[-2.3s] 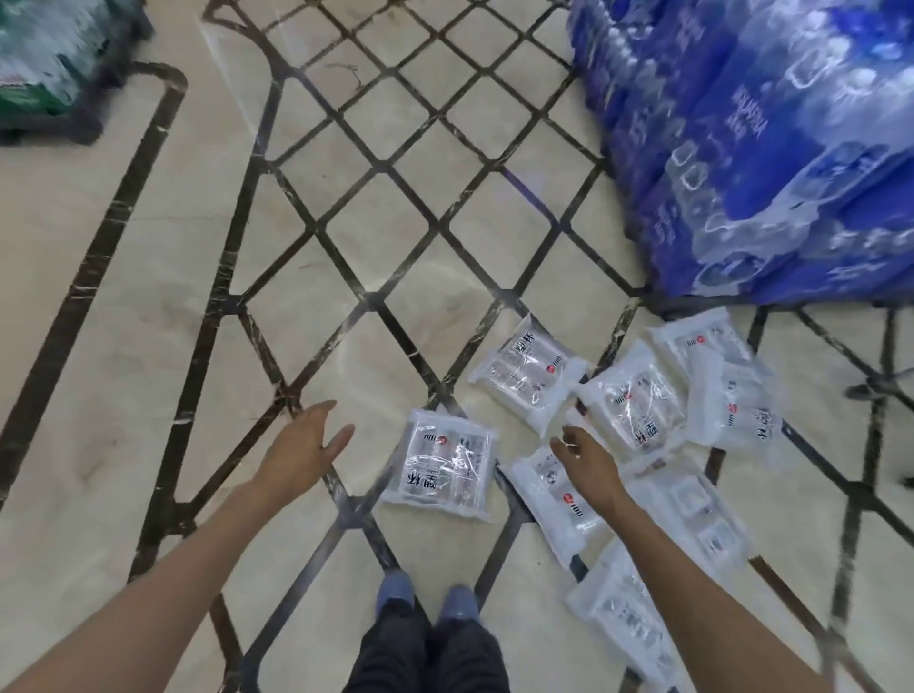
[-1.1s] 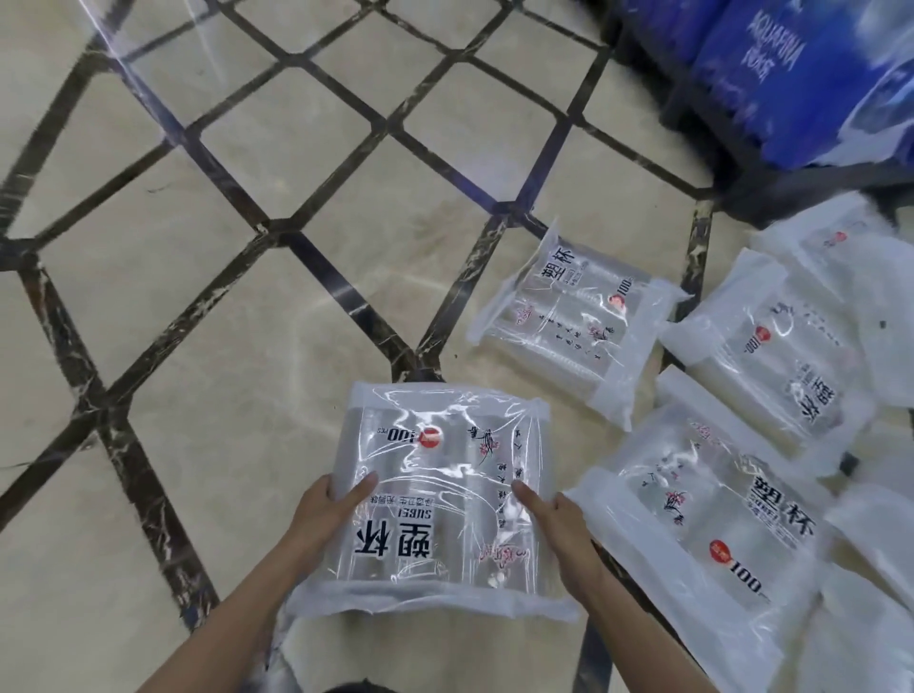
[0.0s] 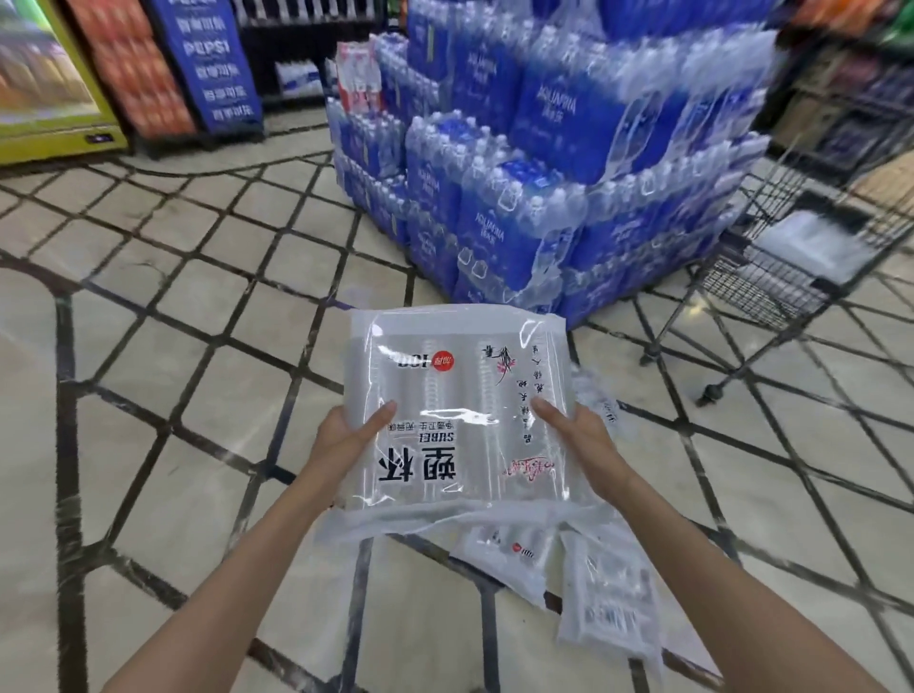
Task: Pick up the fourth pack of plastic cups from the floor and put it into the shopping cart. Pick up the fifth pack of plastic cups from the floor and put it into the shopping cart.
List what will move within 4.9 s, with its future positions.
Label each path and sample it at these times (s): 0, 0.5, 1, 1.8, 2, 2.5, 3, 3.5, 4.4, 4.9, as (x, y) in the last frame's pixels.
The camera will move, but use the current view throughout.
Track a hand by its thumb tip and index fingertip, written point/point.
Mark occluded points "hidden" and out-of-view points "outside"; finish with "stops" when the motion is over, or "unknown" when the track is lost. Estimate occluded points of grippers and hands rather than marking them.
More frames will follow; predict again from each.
clear pack of plastic cups: (460, 420) (739, 438) outside outside outside outside outside (825, 220) (816, 251) (783, 229)
left hand: (394, 403)/(374, 397) (709, 392)/(646, 389) outside outside outside outside outside/(906, 146) (878, 171)/(829, 196) (853, 218)/(831, 235) outside
right hand: (527, 399)/(526, 392) (895, 463)/(856, 454) outside outside outside outside outside (884, 171)/(869, 182) (857, 187)/(850, 194) (900, 217)/(887, 224)

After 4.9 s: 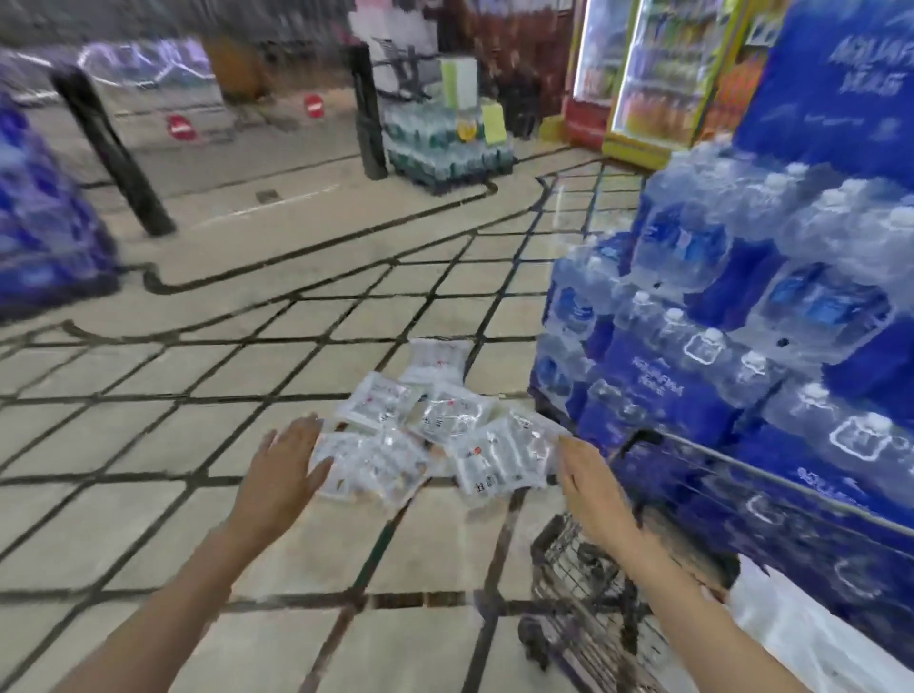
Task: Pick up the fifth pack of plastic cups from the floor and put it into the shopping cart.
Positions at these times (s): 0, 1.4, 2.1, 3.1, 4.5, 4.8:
clear pack of plastic cups: (437, 361) (437, 361) (437, 361) (437, 361) (431, 349) (434, 303)
left hand: (328, 464)/(313, 434) (96, 247)/(97, 241) (226, 192)/(238, 194) (402, 204)/(414, 203) (433, 340)/(439, 345) (427, 284)/(444, 298)
right hand: (562, 463)/(551, 453) (230, 253)/(237, 249) (289, 248)/(302, 248) (379, 257)/(384, 269) (431, 359)/(431, 365) (431, 311)/(438, 329)

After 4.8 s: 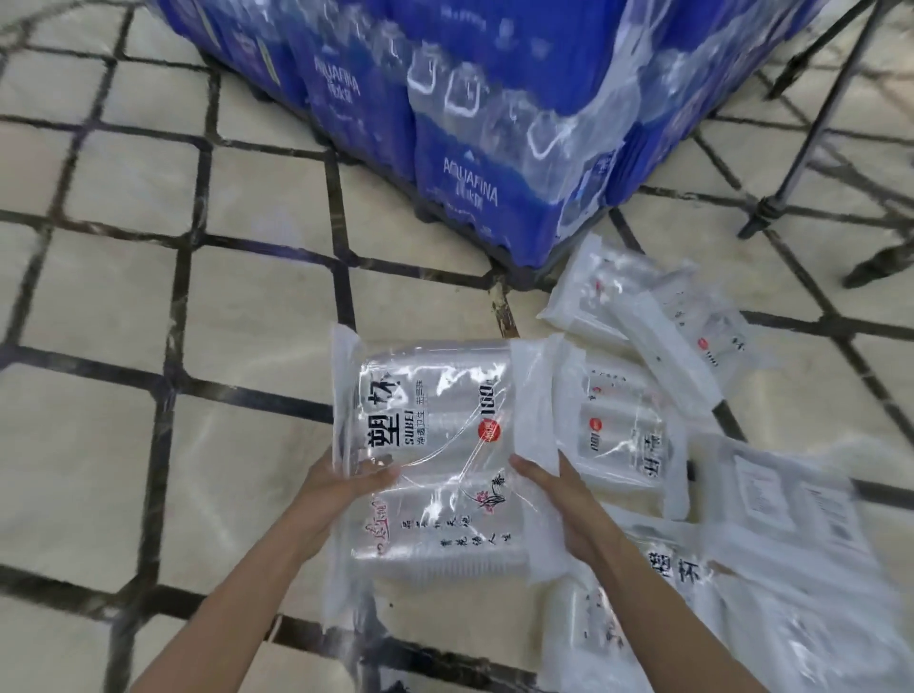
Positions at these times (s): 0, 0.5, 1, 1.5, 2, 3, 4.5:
clear pack of plastic cups: (446, 460) hidden hidden hidden hidden hidden outside

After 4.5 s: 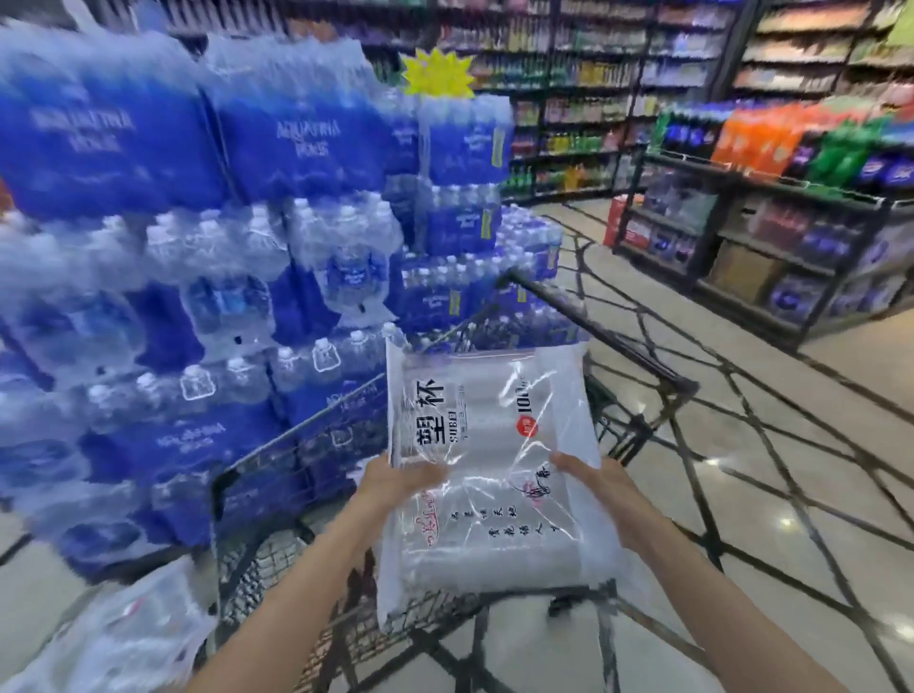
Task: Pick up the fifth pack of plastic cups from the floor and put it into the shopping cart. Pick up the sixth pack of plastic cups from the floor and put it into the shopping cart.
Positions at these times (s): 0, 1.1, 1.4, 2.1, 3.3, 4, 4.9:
clear pack of plastic cups: (493, 472) (451, 465) (453, 466) (450, 448) stops
left hand: (460, 466)/(428, 454) (429, 451)/(387, 477) (414, 459)/(384, 482) outside unknown
right hand: (546, 447)/(558, 448) (475, 433)/(482, 442) (494, 429)/(507, 430) (295, 546)/(282, 559) unknown

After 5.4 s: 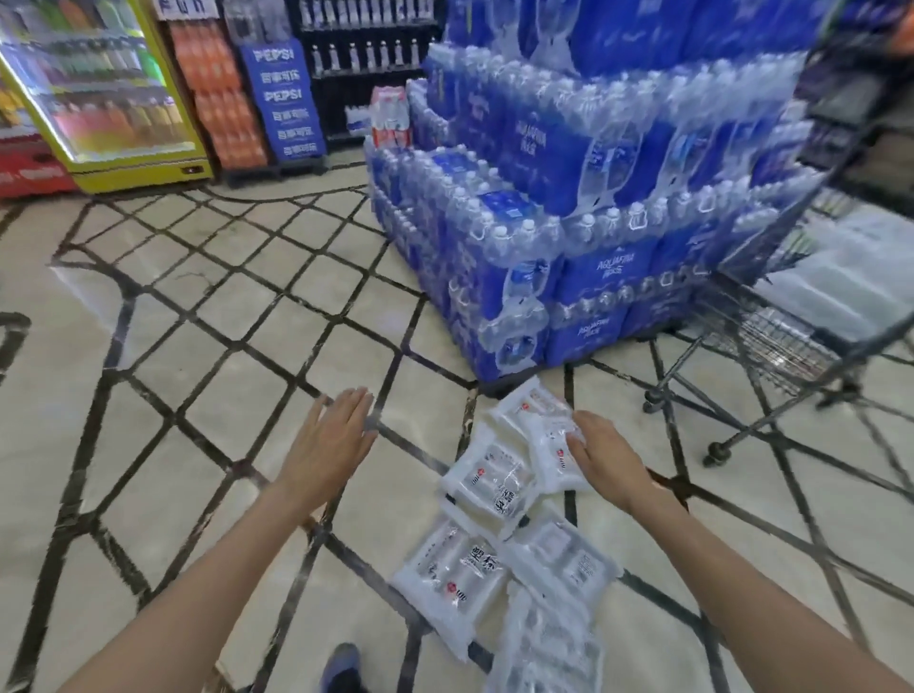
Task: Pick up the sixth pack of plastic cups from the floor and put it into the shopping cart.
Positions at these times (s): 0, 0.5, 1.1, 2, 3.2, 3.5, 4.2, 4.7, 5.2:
clear pack of plastic cups: (454, 574) (454, 574) (454, 574) (447, 575) (455, 382) (505, 419) outside outside outside
left hand: (369, 433)/(358, 405) (388, 415)/(393, 394) (428, 540)/(425, 525) (435, 549)/(425, 548) (421, 351)/(422, 341) (466, 356)/(487, 339) outside outside outside
right hand: (571, 433)/(574, 411) (526, 474)/(538, 470) (480, 585)/(496, 583) (472, 578)/(477, 599) (512, 405)/(574, 436) (577, 459)/(639, 466) outside outside outside

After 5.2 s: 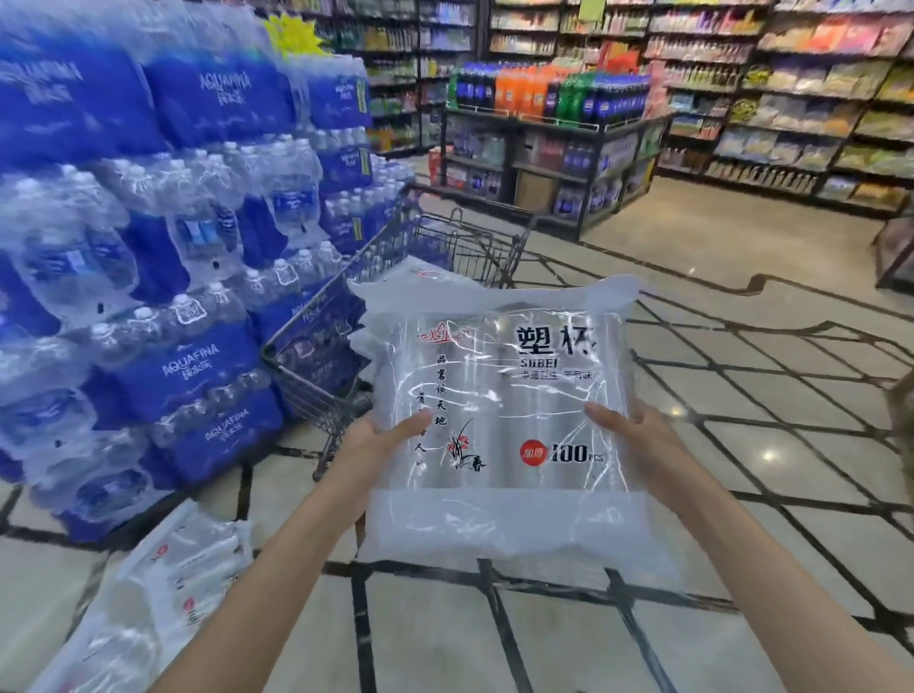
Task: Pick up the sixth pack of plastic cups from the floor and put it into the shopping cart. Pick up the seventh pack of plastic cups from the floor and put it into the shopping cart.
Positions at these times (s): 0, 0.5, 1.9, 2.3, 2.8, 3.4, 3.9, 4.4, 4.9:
clear pack of plastic cups: (500, 424) (520, 242) (438, 229) (440, 223) (440, 223) (440, 223) hidden hidden hidden
left hand: (434, 410)/(419, 405) (458, 278)/(448, 284) (405, 260)/(383, 286) (395, 271)/(382, 285) (407, 369)/(404, 384) (524, 669)/outside outside unknown
right hand: (582, 406)/(589, 388) (532, 249)/(527, 265) (435, 244)/(436, 255) (438, 230)/(439, 233) (384, 266)/(376, 274) (390, 403)/(359, 411) (287, 539)/(245, 548) outside outside

